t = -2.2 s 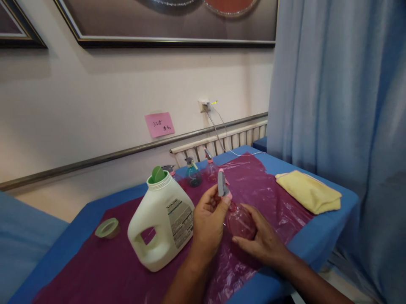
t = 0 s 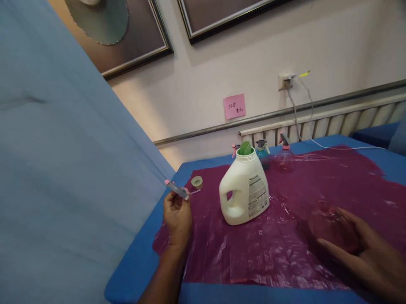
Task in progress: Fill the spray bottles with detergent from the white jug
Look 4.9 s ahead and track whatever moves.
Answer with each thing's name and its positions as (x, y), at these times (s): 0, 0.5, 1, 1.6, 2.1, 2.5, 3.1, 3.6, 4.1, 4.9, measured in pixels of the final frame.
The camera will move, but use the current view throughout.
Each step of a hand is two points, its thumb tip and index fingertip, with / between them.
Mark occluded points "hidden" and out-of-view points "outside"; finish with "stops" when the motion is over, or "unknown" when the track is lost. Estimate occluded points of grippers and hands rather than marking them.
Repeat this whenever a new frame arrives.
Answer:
white detergent jug: (246, 187) (246, 187) (246, 187) (248, 181) (256, 187) (255, 185) (259, 185) (259, 186) (264, 186) (267, 186)
clear pink spray bottle: (331, 226) (332, 228) (333, 230) (332, 222) (330, 218) (347, 208) (362, 152) (357, 152) (359, 149) (363, 149)
pink and grey spray head: (178, 190) (191, 207) (199, 214) (199, 214) hidden hidden hidden hidden hidden hidden
left hand: (187, 192)/(178, 190) (199, 209)/(194, 204) (186, 220)/(178, 204) (237, 183)/(233, 184) (246, 180)/(240, 180) (251, 176)/(247, 176) (262, 172)/(257, 175) (263, 174)/(259, 175) (270, 172)/(261, 174) (275, 172)/(263, 174)

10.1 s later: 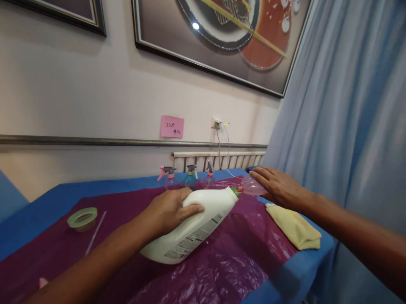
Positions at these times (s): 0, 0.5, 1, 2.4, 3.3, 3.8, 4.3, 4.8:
right hand: (259, 192)/(247, 174) (259, 192)/(247, 173) (259, 191)/(246, 173) (260, 189)/(247, 174) (261, 189)/(246, 174) (262, 185)/(245, 174) (261, 181)/(242, 173) (257, 178)/(239, 174)

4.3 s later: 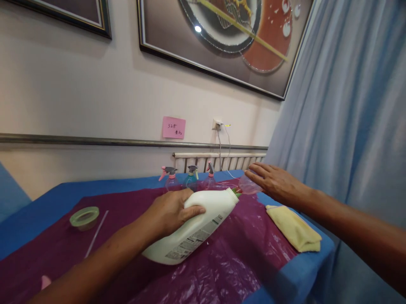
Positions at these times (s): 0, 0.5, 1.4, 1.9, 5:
white detergent jug: (194, 225) (194, 225) (193, 227) (191, 225) (212, 205)
clear pink spray bottle: (250, 184) (248, 184) (243, 181) (250, 185) (232, 233)
pink and grey spray head: (46, 281) (46, 281) (46, 281) (46, 281) (152, 240)
left hand: (205, 208)/(195, 209) (205, 208)/(195, 209) (204, 211)/(192, 212) (198, 211)/(190, 212) (166, 234)/(163, 223)
right hand: (262, 183)/(243, 175) (258, 180)/(240, 175) (244, 180)/(230, 181) (256, 189)/(246, 174) (226, 247)/(232, 213)

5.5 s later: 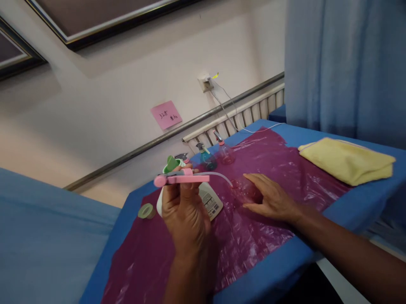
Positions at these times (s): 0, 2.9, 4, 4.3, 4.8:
clear pink spray bottle: (246, 192) (255, 200) (258, 202) (261, 207) (222, 254)
pink and grey spray head: (180, 177) (217, 176) (220, 173) (221, 179) (136, 255)
left hand: (189, 176)/(180, 169) (225, 176)/(226, 174) (230, 182)/(231, 175) (238, 187)/(234, 181) (171, 242)/(166, 227)
right hand: (246, 204)/(243, 176) (255, 188)/(240, 188) (263, 187)/(241, 186) (268, 193)/(243, 195) (268, 193)/(244, 201)

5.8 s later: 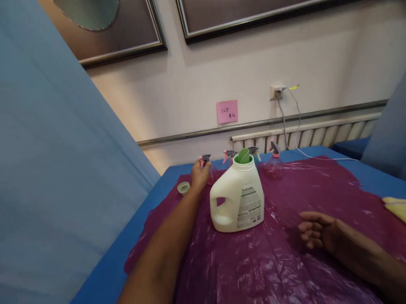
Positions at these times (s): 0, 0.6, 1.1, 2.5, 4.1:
white detergent jug: (239, 194) (239, 194) (236, 195) (284, 195) (353, 190)
left hand: (210, 162)/(208, 162) (202, 182)/(205, 180) (207, 209)/(213, 204) (211, 207)/(215, 205) (205, 177)/(198, 170)
right hand: (329, 217)/(302, 217) (327, 224)/(301, 219) (210, 233)/(220, 204) (306, 209)/(310, 206) (292, 236)/(283, 223)

